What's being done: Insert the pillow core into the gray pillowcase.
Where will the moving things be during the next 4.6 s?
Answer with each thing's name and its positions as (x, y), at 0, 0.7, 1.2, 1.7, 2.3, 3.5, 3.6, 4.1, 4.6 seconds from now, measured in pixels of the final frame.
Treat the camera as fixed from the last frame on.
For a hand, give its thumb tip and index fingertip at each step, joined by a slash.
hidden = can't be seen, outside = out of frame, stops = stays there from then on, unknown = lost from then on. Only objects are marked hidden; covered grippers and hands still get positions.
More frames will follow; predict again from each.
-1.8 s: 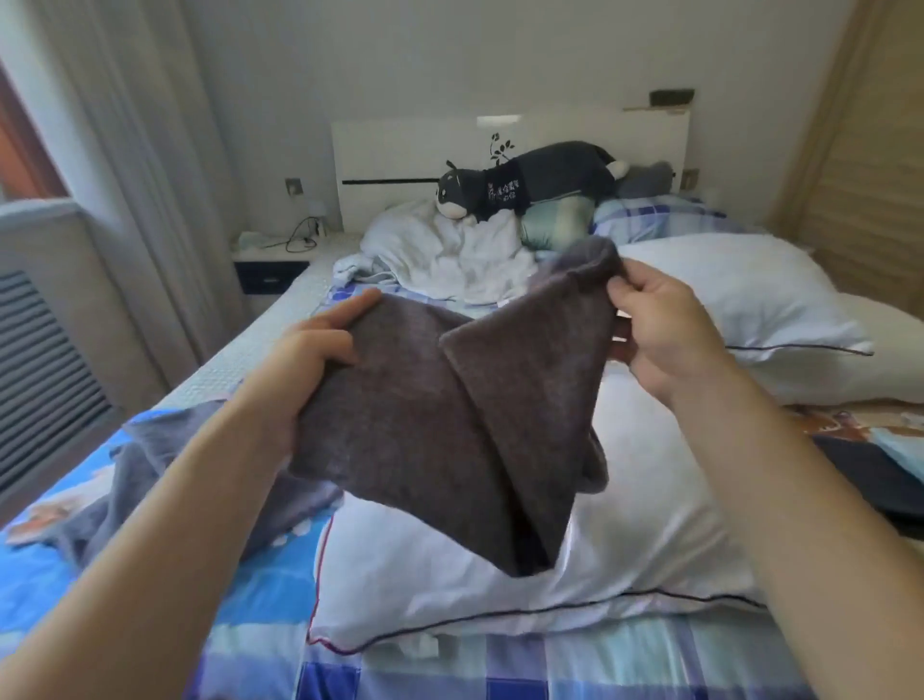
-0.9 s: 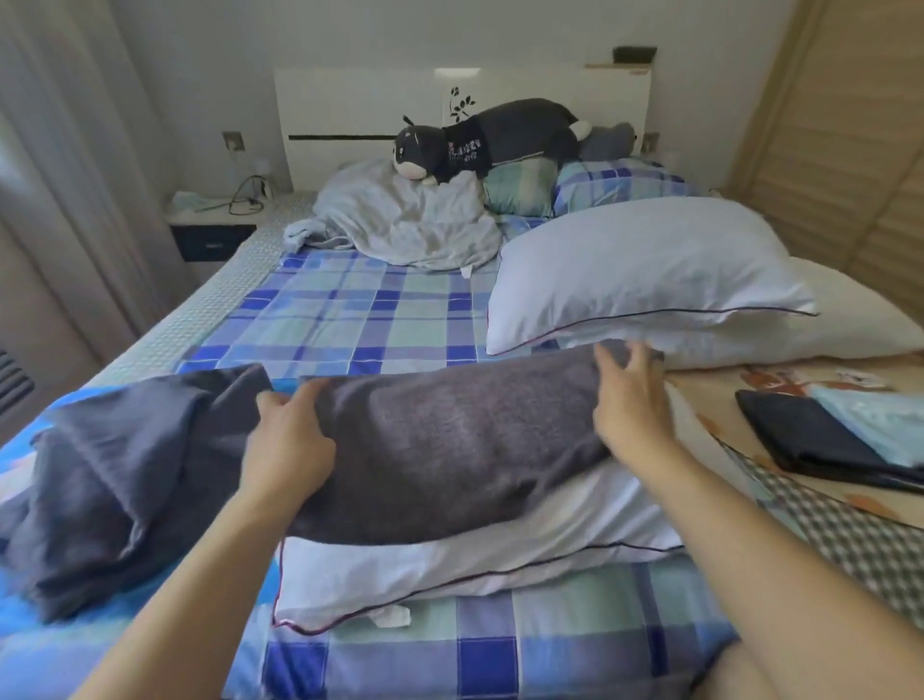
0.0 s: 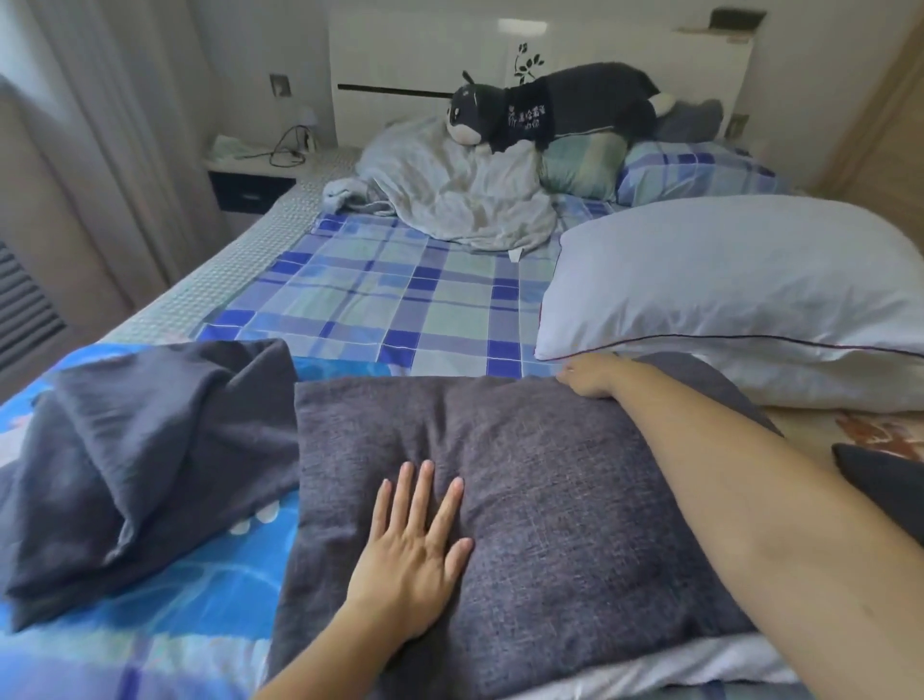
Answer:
gray zippered pillowcase: (520, 520) (545, 522) (538, 531) (522, 531) (527, 552) (527, 498) (537, 504) (520, 551) (519, 561)
left hand: (463, 542)/(449, 485) (434, 542)/(433, 507) (366, 553)/(376, 485) (635, 599)/(614, 602) (660, 601)/(652, 633) (556, 538)/(558, 561) (558, 533)/(561, 557) (418, 489)/(418, 506) (425, 558)/(409, 528)
right hand: (555, 375)/(569, 376) (702, 563)/(678, 558) (814, 584)/(799, 544) (669, 607)/(667, 585) (690, 615)/(684, 583) (862, 550)/(890, 505) (709, 553)/(707, 507) (618, 513)/(607, 507) (605, 561)/(619, 597)

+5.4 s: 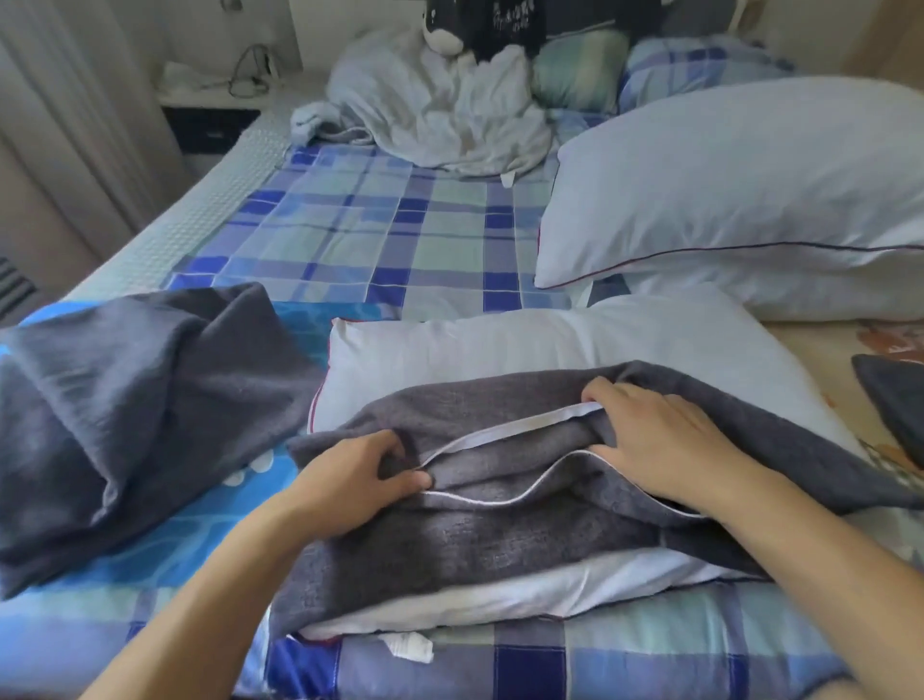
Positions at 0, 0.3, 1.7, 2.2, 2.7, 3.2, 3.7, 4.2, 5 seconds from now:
gray zippered pillowcase: (520, 483) (506, 458) (296, 172) outside outside hidden outside outside outside
white pillow core with red piping: (563, 349) (563, 349) (606, 235) outside hidden hidden hidden hidden hidden
left hand: (427, 477)/(388, 479) (393, 485)/(350, 475) outside outside outside unknown
right hand: (574, 446)/(586, 406) (582, 413)/(586, 385) (583, 296)/(576, 267) (627, 231)/(592, 230) (720, 448)/(688, 430) unknown

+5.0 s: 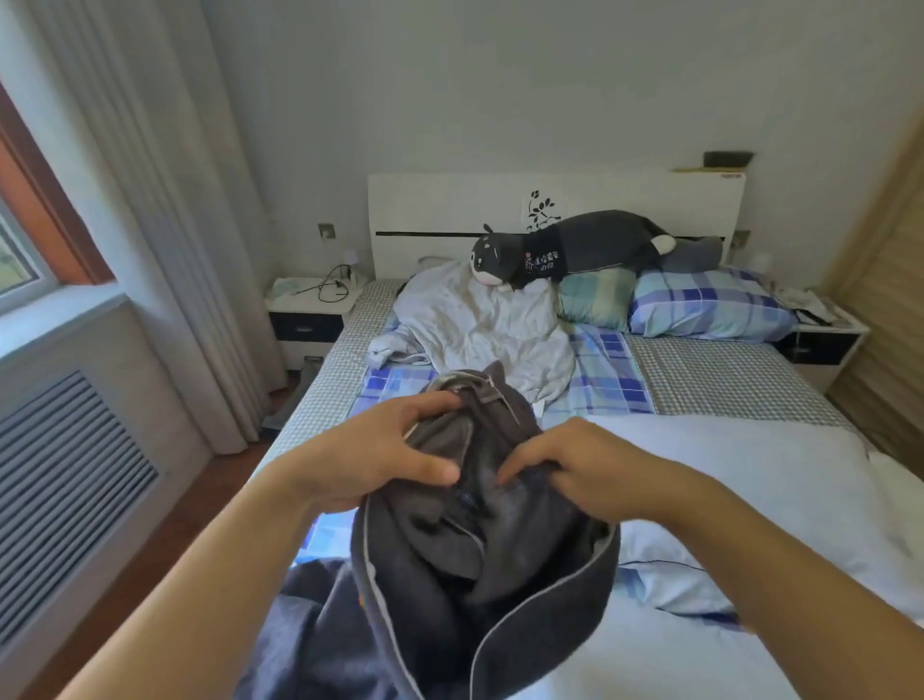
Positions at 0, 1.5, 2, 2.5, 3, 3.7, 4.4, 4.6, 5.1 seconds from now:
gray zippered pillowcase: (484, 541) (477, 550) (481, 575) (489, 582) (374, 572) (398, 611) (386, 568) (441, 577) (426, 611)
white pillow core with red piping: (657, 664) (657, 664) (657, 664) (657, 664) (657, 664) (566, 559) (523, 586) (472, 605) outside
left hand: (462, 481)/(484, 417) (455, 460)/(465, 428) (428, 493)/(453, 458) (466, 521)/(465, 475) (335, 501)/(334, 494) (363, 631)/(365, 619) (376, 509)/(380, 494) (444, 552)/(459, 536) (427, 570)/(444, 548)
right hand: (553, 466)/(493, 476) (501, 487)/(466, 477) (477, 502)/(446, 502) (503, 492)/(487, 489) (577, 644)/(567, 640) (513, 647)/(522, 605) (644, 562)/(570, 543) (600, 584)/(555, 552) (618, 544)/(612, 557)

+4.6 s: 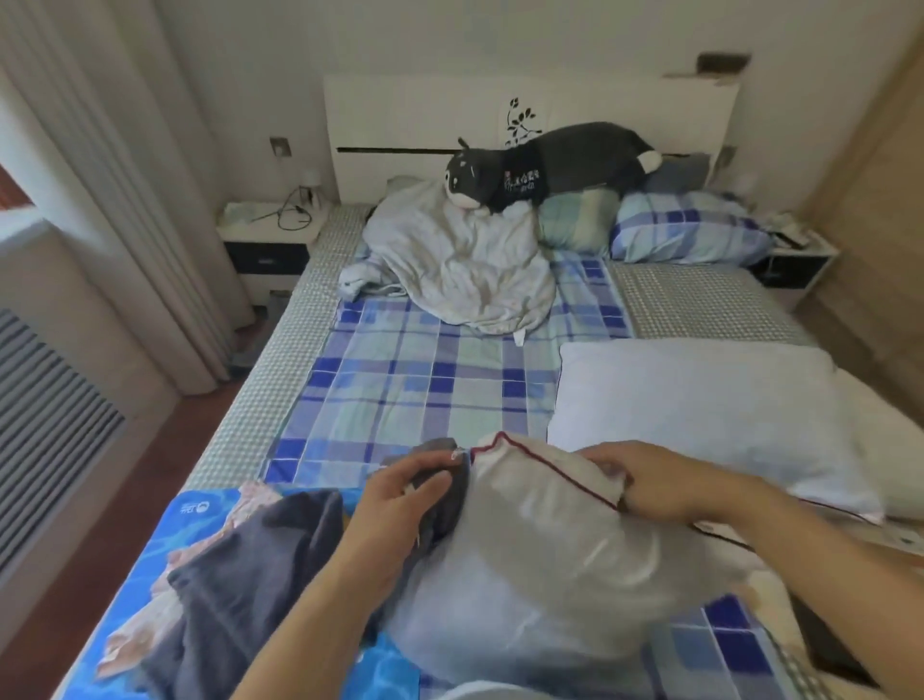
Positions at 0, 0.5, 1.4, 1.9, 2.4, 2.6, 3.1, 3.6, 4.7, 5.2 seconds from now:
gray zippered pillowcase: (440, 505) (427, 539) (395, 488) (435, 498) (375, 549) (385, 559) (410, 564) (431, 583) (481, 564) (523, 526)
white pillow core with red piping: (556, 570) (670, 624) (656, 611) (616, 590) (591, 621) (606, 615) (602, 624) (603, 641) (622, 635) (613, 620)
left hand: (441, 481)/(457, 465) (425, 500)/(443, 477) (496, 495)/(449, 444) (434, 502)/(443, 450) (316, 499)/(408, 412) (325, 514)/(427, 429) (420, 479)/(428, 440) (468, 510)/(490, 499) (481, 515)/(457, 514) (463, 483)/(423, 478)
right hand: (600, 503)/(555, 475) (619, 464)/(614, 477) (709, 492)/(697, 503) (504, 465)/(513, 405) (482, 460)/(463, 459) (497, 458)/(489, 470) (483, 470)/(478, 478) (474, 485)/(476, 499) (551, 427)/(544, 435) (685, 476)/(671, 486)

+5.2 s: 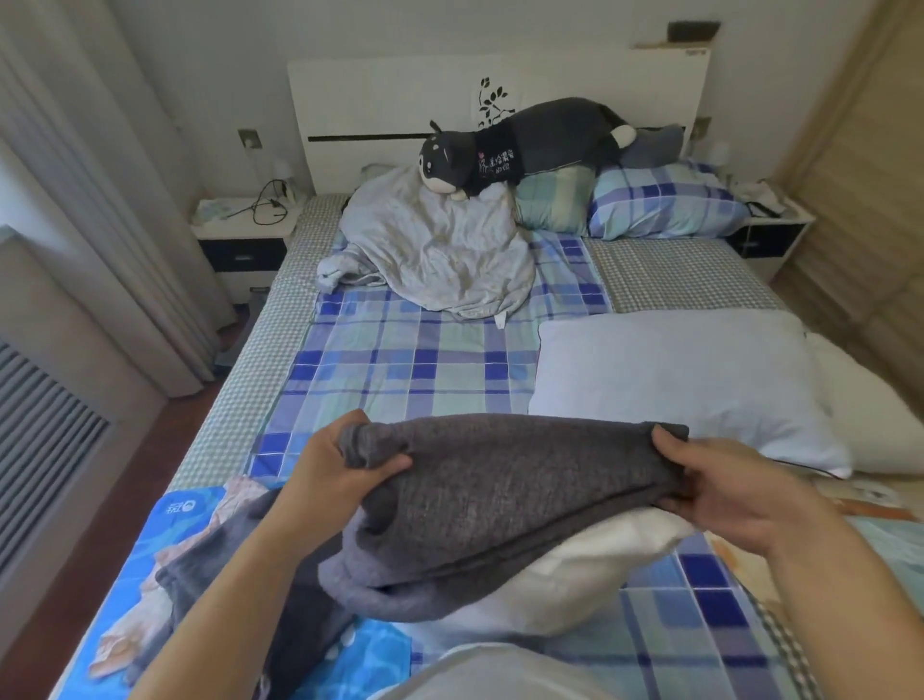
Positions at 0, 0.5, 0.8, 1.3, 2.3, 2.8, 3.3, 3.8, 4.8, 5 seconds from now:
gray zippered pillowcase: (484, 498) (488, 482) (415, 421) (445, 415) (412, 474) (421, 510) (443, 487) (549, 610) (542, 587) (507, 564)
white pillow core with red piping: (556, 577) (539, 582) (493, 526) (500, 547) (507, 593) (509, 636) (479, 577) (458, 535) stops
left hand: (420, 459)/(381, 457) (432, 418)/(401, 405) (448, 498)/(448, 493) (434, 518)/(441, 538) (468, 593)/(461, 590) (464, 610)/(465, 610) (333, 416)/(347, 416) (420, 615)/(420, 590) (472, 568)/(472, 583) (414, 527)/(419, 534)
right hand: (642, 440)/(631, 451) (651, 445)/(635, 460) (556, 424)/(537, 421) (557, 403)/(547, 396) (509, 494)/(494, 494) (449, 483)/(472, 415) (549, 410)/(513, 395) (595, 605)/(559, 574) (557, 536)/(544, 535) (535, 536)/(530, 517)

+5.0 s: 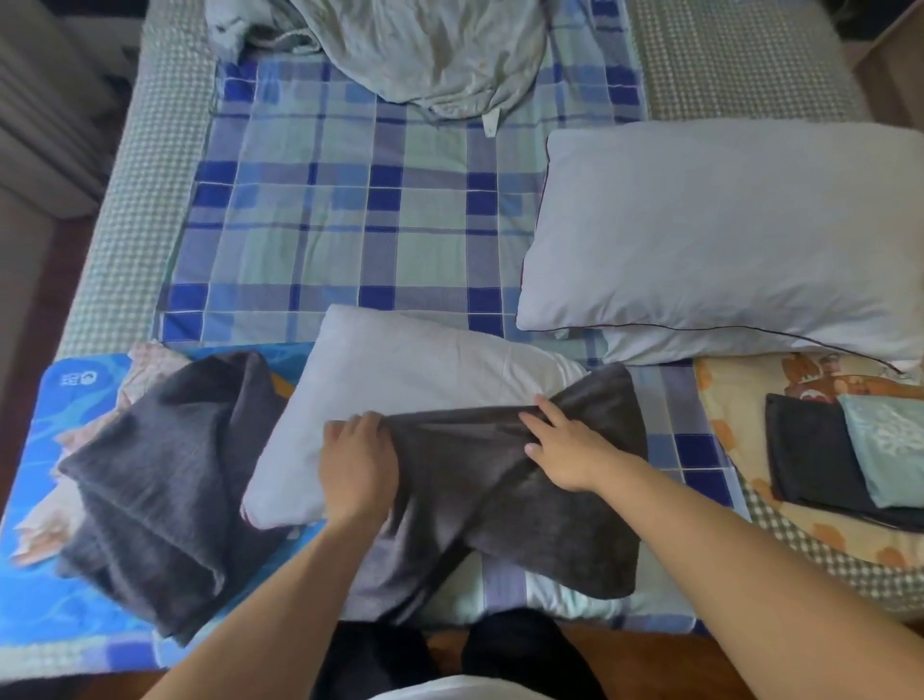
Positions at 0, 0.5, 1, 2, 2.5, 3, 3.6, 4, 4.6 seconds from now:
gray zippered pillowcase: (491, 483) (479, 503) (510, 551) (488, 527) (508, 568) (355, 484) (370, 655) (360, 603) (319, 483)
white pillow core with red piping: (419, 382) (372, 421) (426, 437) (633, 479) (698, 522) (660, 656) outside outside (519, 662)
left hand: (373, 430)/(380, 434) (416, 508)/(400, 527) (333, 497)/(301, 461) (490, 512)/(487, 528) (469, 532)/(461, 531) (479, 465)/(501, 466) (658, 574)/(676, 571) (549, 612)/(570, 562) (291, 469)/(324, 462)
right hand: (526, 440)/(520, 411) (357, 358)/(369, 300) (480, 396)/(497, 357) (628, 457)/(616, 432) (664, 473)/(632, 414) outside (624, 567)/(637, 600) (542, 546)/(527, 521) (372, 492)/(367, 484)

